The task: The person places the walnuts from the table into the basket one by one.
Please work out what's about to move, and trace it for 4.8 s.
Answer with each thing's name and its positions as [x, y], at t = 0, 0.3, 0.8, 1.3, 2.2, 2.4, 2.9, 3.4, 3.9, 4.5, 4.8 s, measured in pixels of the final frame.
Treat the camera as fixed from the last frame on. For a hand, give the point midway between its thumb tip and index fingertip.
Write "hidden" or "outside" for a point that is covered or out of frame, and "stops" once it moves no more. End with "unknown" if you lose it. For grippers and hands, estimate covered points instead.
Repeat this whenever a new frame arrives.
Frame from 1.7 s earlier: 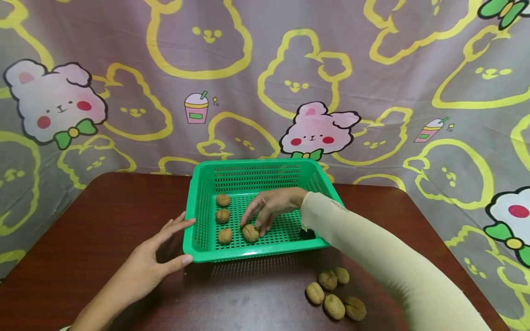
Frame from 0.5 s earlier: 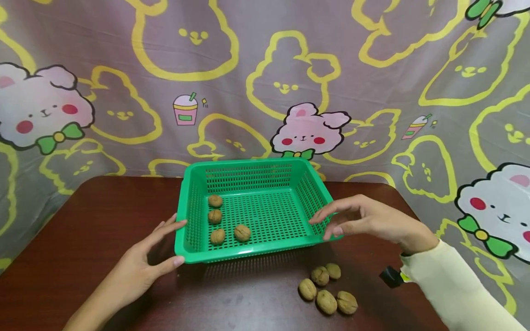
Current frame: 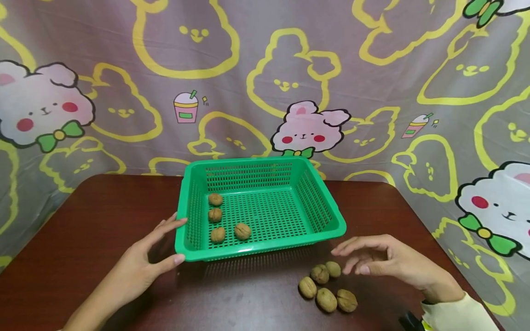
small pale walnut: [333, 269] [333, 269] [333, 269] [336, 272] [344, 260] [339, 253] [308, 209] [274, 173] [255, 174] [237, 196] [239, 205]
right hand: [350, 262] [351, 273] [339, 273] [334, 275] [344, 263] [340, 254] [308, 211] [274, 174] [253, 175] [236, 197] [238, 206]

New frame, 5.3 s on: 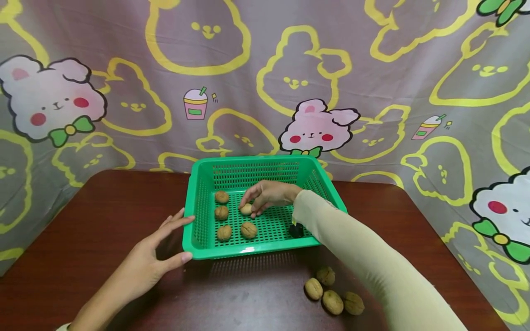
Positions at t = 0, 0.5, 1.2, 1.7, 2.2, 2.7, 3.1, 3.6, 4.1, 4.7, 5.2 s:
large brown walnut: [354, 303] [354, 303] [354, 303] [354, 303] [354, 303] [354, 303] [354, 303] [352, 307] [353, 301] [349, 277] [323, 236]
right hand: [245, 209] [246, 206] [282, 186] [326, 222] [351, 269] [363, 296] [356, 303] [352, 307] [352, 301] [349, 274] [323, 235]

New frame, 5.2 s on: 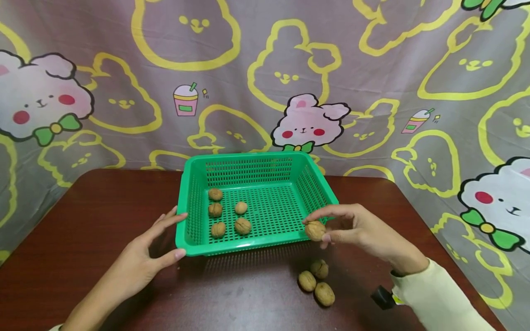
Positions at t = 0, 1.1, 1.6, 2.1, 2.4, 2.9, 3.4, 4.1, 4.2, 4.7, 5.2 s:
large brown walnut: [315, 230] [260, 168] [248, 169] [240, 185] [240, 190] stops
right hand: [315, 229] [261, 165] [246, 166] [238, 184] [237, 188] [237, 188] [240, 186] [278, 180] [290, 186] [327, 236] [331, 262]

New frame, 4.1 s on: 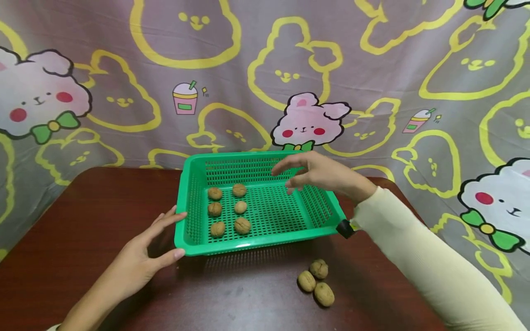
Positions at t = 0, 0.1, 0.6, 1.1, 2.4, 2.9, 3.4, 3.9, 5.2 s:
dark brown walnut: [319, 268] [319, 268] [319, 268] [319, 268] [322, 267] [312, 220] [287, 178] [269, 184] [266, 216]
right hand: [278, 180] [290, 186] [327, 237] [330, 263] [322, 267] [312, 222] [288, 178] [267, 182] [264, 216]

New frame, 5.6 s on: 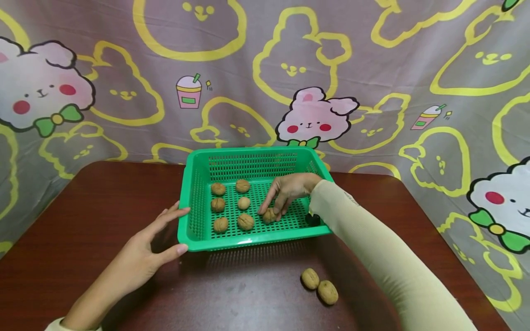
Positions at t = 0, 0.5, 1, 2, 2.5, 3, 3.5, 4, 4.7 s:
oval tan walnut: [328, 292] [328, 292] [328, 292] [328, 292] [329, 295] [330, 297] [324, 257] [297, 187] [270, 158]
right hand: [267, 213] [269, 204] [303, 198] [336, 293] [326, 301] [325, 303] [321, 261] [295, 188] [268, 155]

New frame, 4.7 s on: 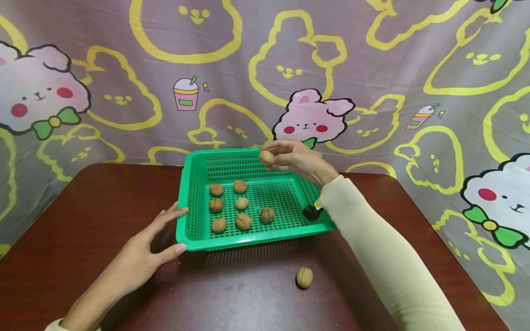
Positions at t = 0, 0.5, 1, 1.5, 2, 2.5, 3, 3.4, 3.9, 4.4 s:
oval tan walnut: [267, 158] [261, 172] [263, 187] [262, 193] stops
right hand: [265, 155] [259, 170] [260, 185] [260, 194] [261, 196] [260, 190] [270, 168] [299, 182] [319, 235] [319, 269]

